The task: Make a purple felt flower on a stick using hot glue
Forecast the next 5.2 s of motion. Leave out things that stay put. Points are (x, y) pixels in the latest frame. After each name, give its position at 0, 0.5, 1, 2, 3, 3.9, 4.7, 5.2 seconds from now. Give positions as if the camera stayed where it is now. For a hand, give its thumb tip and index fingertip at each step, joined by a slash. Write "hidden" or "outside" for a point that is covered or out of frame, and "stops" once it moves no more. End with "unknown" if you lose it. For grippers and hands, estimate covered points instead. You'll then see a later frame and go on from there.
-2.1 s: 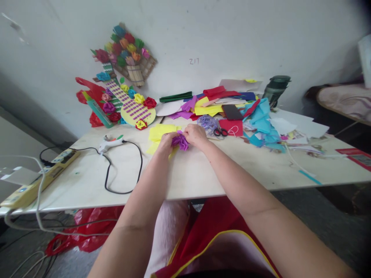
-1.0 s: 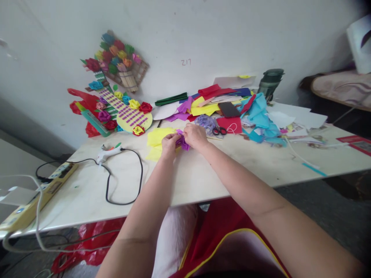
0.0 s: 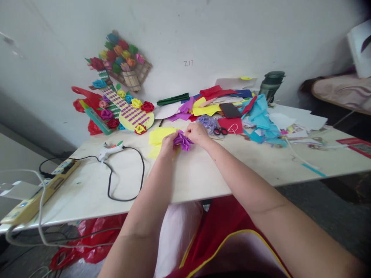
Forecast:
thin wooden stick: hidden hidden hidden hidden (200, 138) (201, 138) (198, 136) (190, 132)
left hand: (180, 130)/(179, 134) (181, 132)/(177, 137) (180, 131)/(176, 136) (179, 135)/(178, 134) (181, 138)/(180, 138) (182, 137)/(180, 135) (182, 137)/(181, 135) (181, 132)/(176, 129)

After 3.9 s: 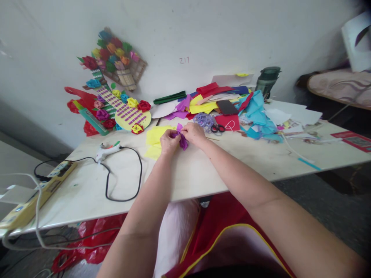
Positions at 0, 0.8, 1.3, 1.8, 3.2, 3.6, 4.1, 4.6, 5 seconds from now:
thin wooden stick: (198, 136) (196, 134) (187, 130) hidden hidden hidden (195, 132) (197, 130) (198, 130)

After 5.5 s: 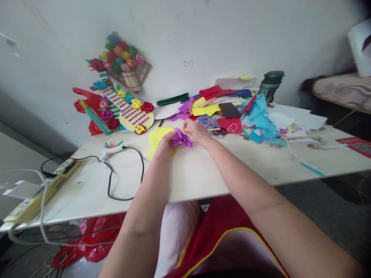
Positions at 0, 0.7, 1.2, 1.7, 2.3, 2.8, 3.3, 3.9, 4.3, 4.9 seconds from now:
purple paper flower: (181, 138) (181, 138) (180, 139) (177, 137) (174, 134) (176, 134) (184, 135) (184, 141) (184, 142) (186, 139)
left hand: (177, 132)/(177, 132) (180, 136)/(180, 134) (179, 137)/(178, 133) (176, 136)/(175, 133) (172, 134)/(170, 132) (174, 134)/(171, 128) (181, 137)/(176, 125) (180, 132)/(180, 133) (180, 135)/(179, 138) (181, 135)/(177, 137)
right hand: (182, 132)/(181, 134) (182, 132)/(180, 133) (181, 132)/(180, 133) (182, 131)/(181, 132) (187, 128)/(186, 129) (186, 130)/(188, 132) (189, 128)/(189, 130) (185, 132)/(188, 134) (184, 133)/(191, 135) (189, 131)/(185, 130)

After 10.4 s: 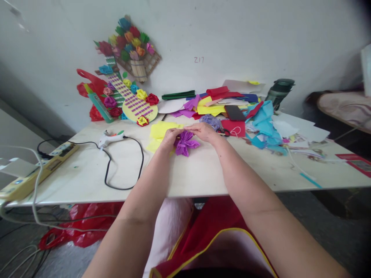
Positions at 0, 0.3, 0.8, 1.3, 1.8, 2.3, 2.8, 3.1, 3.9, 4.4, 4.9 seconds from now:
thin wooden stick: (191, 130) (191, 130) (191, 129) (191, 129) (192, 129) (192, 130) (192, 130) (192, 130) (203, 132) stops

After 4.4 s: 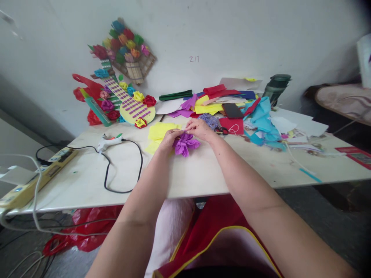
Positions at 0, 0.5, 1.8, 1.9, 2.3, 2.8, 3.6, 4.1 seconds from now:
purple paper flower: (185, 143) (185, 143) (185, 142) (185, 142) (185, 142) (185, 142) (183, 135) (183, 133)
thin wooden stick: (201, 131) (201, 132) (200, 134) (199, 134) (201, 132) (201, 132) (192, 121) (196, 121)
left hand: (185, 132)/(180, 135) (186, 130)/(179, 136) (184, 132)/(181, 135) (184, 130)/(180, 134) (183, 130)/(179, 135) (184, 130)/(178, 136) (178, 124)/(179, 125) (182, 124)/(180, 128)
right hand: (186, 132)/(184, 132) (186, 132)/(184, 132) (185, 130)/(185, 133) (185, 130)/(184, 133) (184, 131)/(184, 133) (185, 131)/(186, 133) (194, 119)/(195, 126) (186, 128)/(185, 130)

